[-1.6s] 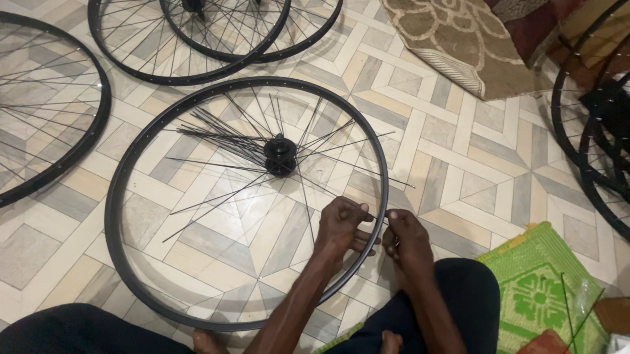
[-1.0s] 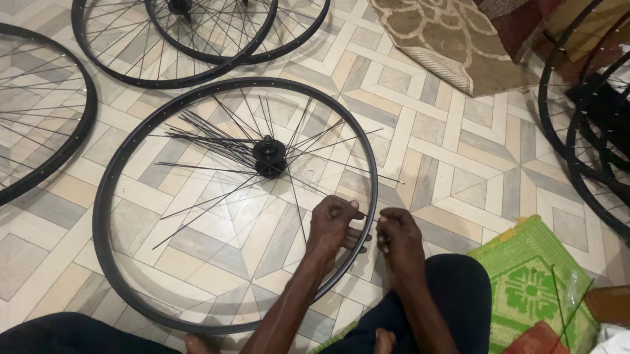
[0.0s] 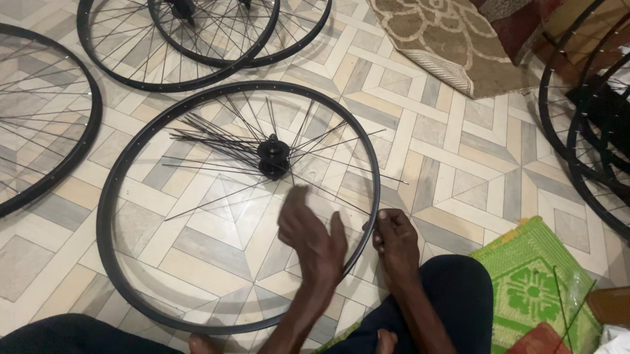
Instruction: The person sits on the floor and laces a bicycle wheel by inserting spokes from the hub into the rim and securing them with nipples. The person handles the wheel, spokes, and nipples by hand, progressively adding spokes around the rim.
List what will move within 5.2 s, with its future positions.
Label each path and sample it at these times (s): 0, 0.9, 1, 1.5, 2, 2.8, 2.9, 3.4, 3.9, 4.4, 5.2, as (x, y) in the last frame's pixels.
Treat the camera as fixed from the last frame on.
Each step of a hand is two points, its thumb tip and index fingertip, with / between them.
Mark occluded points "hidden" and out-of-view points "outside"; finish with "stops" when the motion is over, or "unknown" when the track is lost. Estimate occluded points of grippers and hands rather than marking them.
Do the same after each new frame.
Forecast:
partly laced black bicycle wheel: (251, 192) (259, 190) (259, 188) (255, 185) (254, 186) (253, 185) (252, 185) (252, 185) (253, 185) (259, 184) (260, 181)
handful of silver spoke nipples: hidden (403, 231) (405, 231) hidden hidden hidden hidden hidden (383, 246) (378, 246) (382, 237)
left hand: (330, 212)/(305, 192) (371, 212)/(365, 215) (372, 207)/(367, 209) (374, 207)/(369, 215) (364, 200)/(354, 204) (364, 204)/(355, 207) (364, 203)/(355, 207) (360, 203)/(356, 205) (358, 203)/(356, 203) (360, 199)/(356, 200) (248, 182)/(245, 171)
right hand: (382, 213)/(378, 220) (405, 229)/(402, 215) (407, 230)/(404, 217) (403, 223)/(398, 220) (386, 229)/(387, 224) (383, 222)/(380, 217) (388, 220)/(379, 221) (385, 222)/(382, 216) (386, 220)/(378, 217) (384, 218)/(370, 221) (389, 215)/(373, 205)

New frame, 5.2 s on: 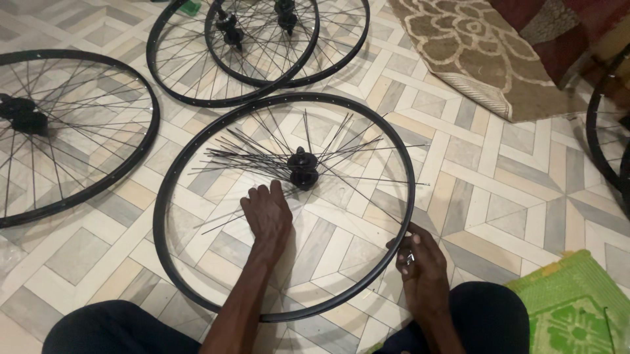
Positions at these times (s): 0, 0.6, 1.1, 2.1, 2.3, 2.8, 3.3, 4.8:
handful of silver spoke nipples: (409, 259) (418, 254) hidden hidden hidden hidden (431, 244) (430, 249)
left hand: (280, 195)/(277, 184) (350, 213)/(341, 208) (298, 172)/(291, 157) (307, 187)/(308, 194) (293, 190)/(304, 188) (363, 225)/(345, 221) (386, 223)/(385, 230) (385, 213)/(381, 222)
right hand: (417, 236)/(401, 225) (420, 240)/(409, 222) (402, 239)/(412, 221) (402, 241)/(407, 220) (402, 243)/(407, 219) (406, 234)/(409, 216) (437, 228)/(426, 221) (410, 240)/(408, 234)

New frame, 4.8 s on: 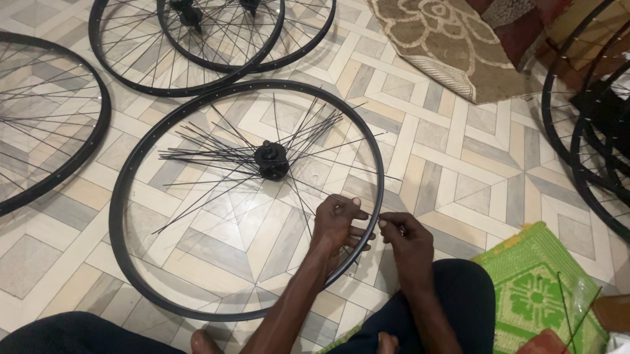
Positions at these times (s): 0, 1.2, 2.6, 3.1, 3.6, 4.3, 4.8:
handful of silver spoke nipples: (403, 230) hidden (404, 240) (406, 245) (404, 244) (398, 240) (394, 237)
left hand: (358, 198)/(355, 206) (353, 199)/(354, 207) (373, 199)/(368, 203) (373, 200)/(367, 206) (377, 202)/(371, 206) (378, 205)/(371, 210) (372, 200)/(370, 210)
right hand: (383, 222)/(381, 216) (392, 211)/(379, 215) (412, 228)/(407, 220) (411, 219)/(401, 222) (406, 220)/(400, 218) (393, 225)/(393, 219) (401, 212)/(389, 216)

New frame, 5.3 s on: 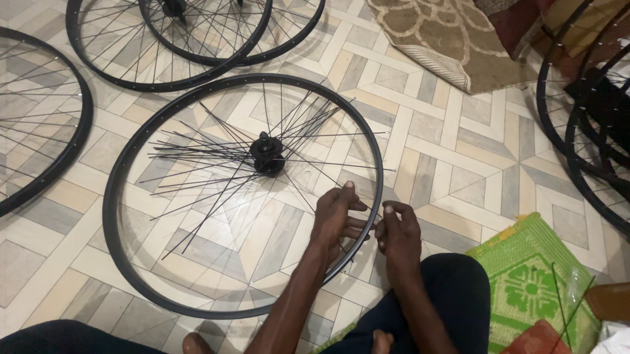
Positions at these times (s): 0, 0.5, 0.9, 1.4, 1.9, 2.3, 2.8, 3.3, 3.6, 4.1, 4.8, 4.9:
left hand: (349, 183)/(356, 200) (345, 183)/(355, 198) (350, 191)/(352, 197) (280, 193)/(245, 164) (271, 195)/(260, 190) (325, 170)/(296, 168) (277, 180)/(273, 160) (243, 175)/(247, 157) (239, 173)/(246, 157) (226, 182)/(227, 181) (281, 185)/(284, 187) (289, 191)/(285, 192)
right hand: (388, 210)/(382, 210) (392, 207)/(384, 207) (366, 216)/(361, 220) (364, 212)/(361, 207) (363, 212)/(361, 208) (363, 212)/(362, 207) stops

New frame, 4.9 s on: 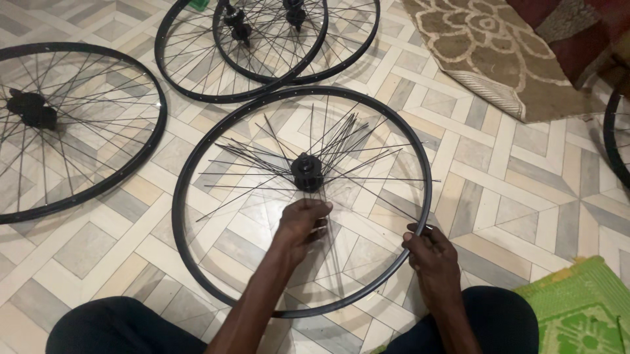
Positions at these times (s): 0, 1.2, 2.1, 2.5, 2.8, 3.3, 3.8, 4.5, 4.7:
partly laced black bicycle wheel: (304, 192) (303, 192) (295, 204) (296, 202) (288, 201) stops
left hand: (330, 206)/(326, 207) (366, 230)/(362, 236) (392, 215)/(398, 222) (398, 213)/(398, 219) (402, 217)/(401, 226) (400, 220)/(398, 228) (396, 217)/(396, 229) stops
right hand: (408, 235)/(406, 231) (407, 235)/(406, 229) (454, 241)/(447, 240) (444, 238)/(440, 236) (430, 240)/(429, 234) (429, 230)/(417, 234) (430, 230)/(420, 232) (426, 232)/(419, 226) (430, 228)/(412, 234)

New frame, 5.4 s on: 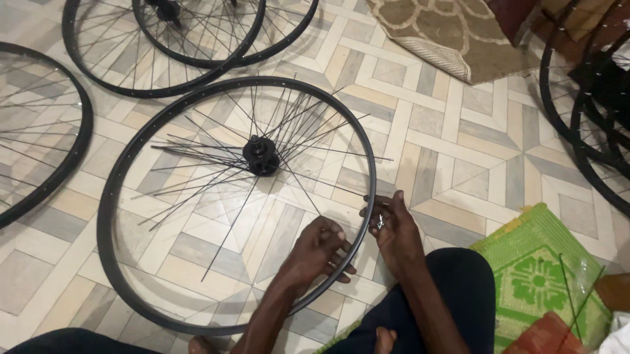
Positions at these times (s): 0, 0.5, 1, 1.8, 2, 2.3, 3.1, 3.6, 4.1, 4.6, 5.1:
left hand: (342, 233)/(340, 234) (358, 194)/(357, 203) (365, 195)/(358, 205) (356, 190)/(353, 199) (356, 190)/(353, 200) (357, 189)/(353, 198) (358, 190)/(353, 198) (360, 193)/(354, 202) (361, 197)/(353, 205) (359, 194)/(356, 205) (359, 192)/(357, 201)
right hand: (400, 193)/(371, 201) (401, 216)/(396, 206) (392, 212)/(389, 209) (381, 218)/(382, 214) (379, 220)/(382, 216) (381, 221)/(383, 216) (381, 221)/(384, 212) (380, 221)/(378, 213) (378, 210)/(378, 204) (379, 213)/(378, 206) (376, 218)/(379, 210)

